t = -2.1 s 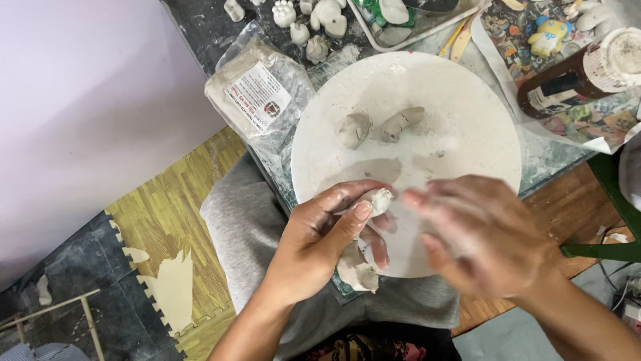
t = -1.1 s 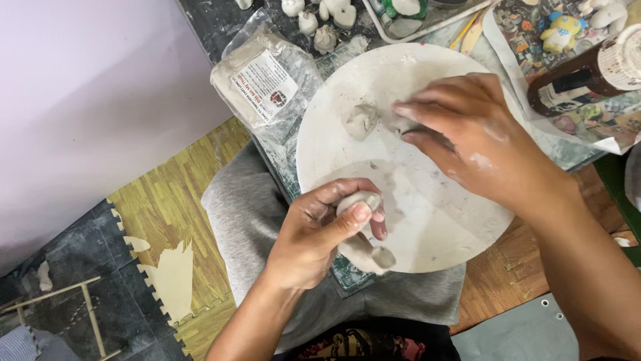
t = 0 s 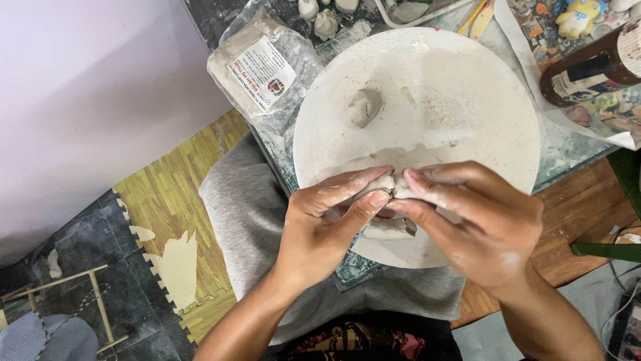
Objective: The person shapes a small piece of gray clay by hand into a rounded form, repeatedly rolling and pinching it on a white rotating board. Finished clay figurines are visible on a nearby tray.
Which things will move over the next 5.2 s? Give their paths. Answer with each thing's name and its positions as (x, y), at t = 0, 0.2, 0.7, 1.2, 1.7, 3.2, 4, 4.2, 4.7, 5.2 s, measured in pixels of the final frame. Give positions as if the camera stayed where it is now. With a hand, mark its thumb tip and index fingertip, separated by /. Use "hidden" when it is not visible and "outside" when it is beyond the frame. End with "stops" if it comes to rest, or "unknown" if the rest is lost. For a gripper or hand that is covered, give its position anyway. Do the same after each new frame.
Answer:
long gray clay roll: (376, 188) (377, 183) (383, 181) (383, 175) (365, 170) (365, 180) (382, 197) (381, 185) (378, 180) (373, 183)
short gray clay piece: (409, 188) (408, 181) (409, 183) (400, 175) (397, 167) (430, 181) (398, 182) (400, 180) hidden hidden
left hand: (380, 202)/(386, 173) (378, 195)/(387, 171) (379, 194)/(382, 169) (378, 183)/(382, 160) (372, 187)/(376, 143) (378, 196)/(383, 155) (379, 198)/(385, 159) (380, 198)/(384, 185) (380, 189)/(386, 197) (386, 206)/(382, 196)
right hand: (395, 203)/(411, 170) (401, 201)/(414, 162) (409, 199)/(408, 166) (395, 187)/(401, 160) (398, 182)/(395, 157) (429, 199)/(425, 167) (401, 196)/(401, 177) (405, 197)/(405, 178) (396, 197)/(398, 178) (397, 199)/(402, 178)

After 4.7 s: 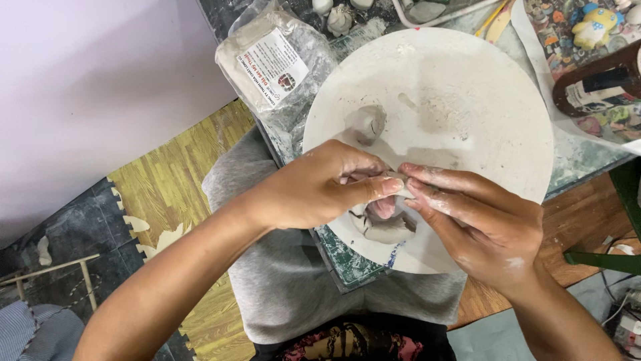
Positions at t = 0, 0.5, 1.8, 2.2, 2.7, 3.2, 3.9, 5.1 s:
long gray clay roll: (391, 183) (385, 185) (385, 212) (389, 213) (388, 209) (407, 180) (427, 189) (439, 161)
left hand: (393, 192)/(397, 199) (397, 209)/(392, 199) (387, 231)/(396, 211) (405, 241)/(401, 213) (407, 238)/(409, 230) (412, 225)/(416, 184) (420, 210)/(421, 175) (402, 149)/(421, 134)
right hand: (408, 200)/(412, 181) (410, 203)/(417, 182) (414, 232)/(420, 202) (417, 228)/(428, 202) (412, 228)/(420, 213) (434, 193)/(447, 166) (439, 194)/(452, 170) (446, 173)/(457, 144)

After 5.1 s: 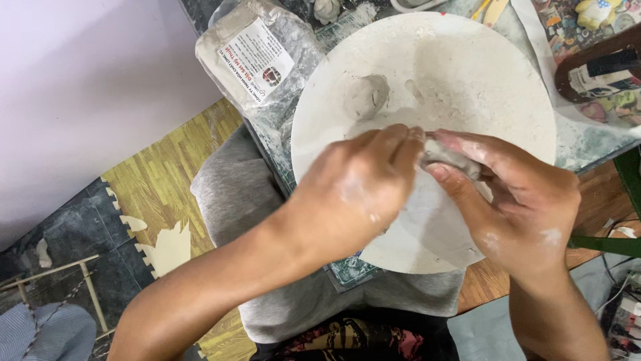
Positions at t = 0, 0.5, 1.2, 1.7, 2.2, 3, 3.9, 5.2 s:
long gray clay roll: (436, 153) (436, 159) (418, 206) (437, 205) (426, 211) (424, 203) (421, 189) (420, 237)
left hand: (396, 142)/(416, 125) (404, 154)/(404, 168) (405, 206)/(419, 181) (382, 176)/(416, 185) (407, 218)/(418, 192) (391, 216)/(405, 172) (409, 205)/(405, 187) (385, 214)/(423, 219)
right hand: (443, 165)/(454, 135) (436, 188)/(453, 142) (433, 212)/(448, 178) (438, 218)/(452, 174) (418, 222)/(444, 189) (422, 216)/(450, 182) (419, 216)/(445, 175) (452, 233)/(453, 201)

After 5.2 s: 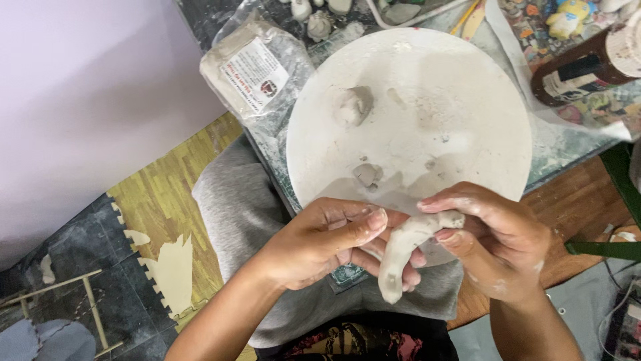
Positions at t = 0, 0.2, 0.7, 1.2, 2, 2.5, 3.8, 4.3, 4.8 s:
long gray clay roll: (411, 236) (409, 240) (400, 243) (421, 256) (417, 243) (405, 241) (420, 290) (403, 258) (399, 266)
left hand: (376, 213)/(413, 219) (386, 231)/(413, 239) (397, 222)/(417, 222) (393, 249)/(426, 243) (409, 271)/(416, 248) (401, 266)/(395, 227) (399, 312)/(399, 272) (367, 258)/(382, 207) (376, 255)/(400, 239)
right hand: (441, 231)/(441, 201) (436, 236)/(436, 206) (418, 244)/(433, 206) (449, 260)/(443, 232) (426, 266)/(436, 235) (410, 254)/(416, 219) (438, 308)/(432, 267) (432, 282)/(448, 260) (420, 286)/(429, 265)

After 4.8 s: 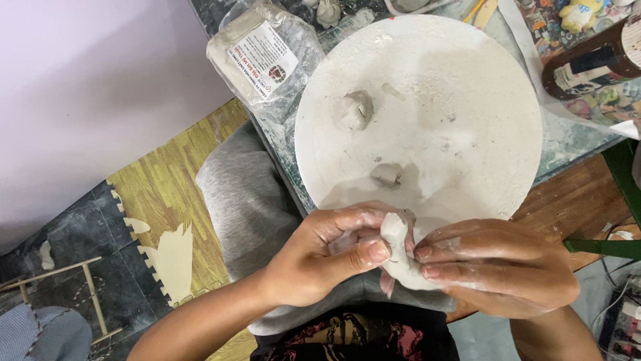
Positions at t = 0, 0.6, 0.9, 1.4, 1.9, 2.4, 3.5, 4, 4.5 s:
long gray clay roll: (403, 263) (396, 262) (396, 275) (402, 274) (401, 274) (398, 209) (403, 220) (410, 219) (403, 205)
left hand: (380, 251)/(404, 235) (366, 253)/(400, 240) (376, 269)/(396, 259) (389, 294)/(406, 262) (394, 313)/(410, 269) (388, 246)/(394, 213) (401, 242)/(410, 217) (399, 246)/(409, 214) (396, 229)/(409, 202)
right hand: (424, 283)/(434, 263) (419, 281)/(431, 250) (413, 306)/(426, 266) (414, 300)/(426, 272) (415, 297)/(428, 279) (414, 246)/(417, 196) (408, 226)/(426, 198) (413, 228)/(419, 214) (410, 209)/(405, 203)

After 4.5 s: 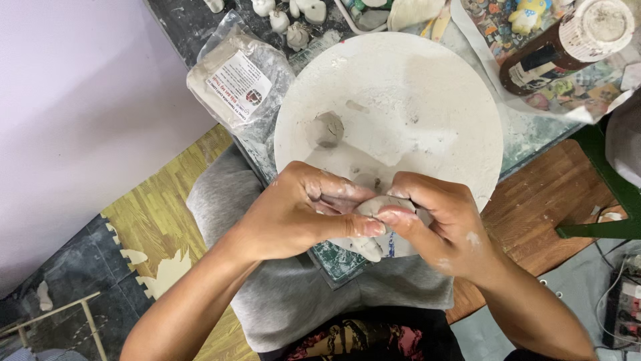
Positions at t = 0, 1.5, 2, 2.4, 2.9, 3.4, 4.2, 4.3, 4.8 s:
long gray clay roll: (379, 210) (347, 155) (328, 155) (330, 158) (331, 158) (330, 152) (346, 159) (363, 158) (380, 160)
pale yellow sponge: (415, 12) (415, 12) (416, 4) outside hidden hidden hidden hidden hidden
left hand: (373, 232)/(384, 206) (344, 174)/(344, 160) (326, 170)/(334, 162) (324, 172)/(333, 162) (325, 173)/(335, 165) (323, 168)/(334, 159) (350, 176)/(355, 151) (359, 179)/(360, 155) (370, 188)/(367, 148)
right hand: (386, 212)/(382, 207) (444, 29)/(444, 26) (433, 6)/(449, 7) outside outside outside (373, 164)/(364, 138) (384, 172)/(376, 142) (415, 165)/(413, 133)

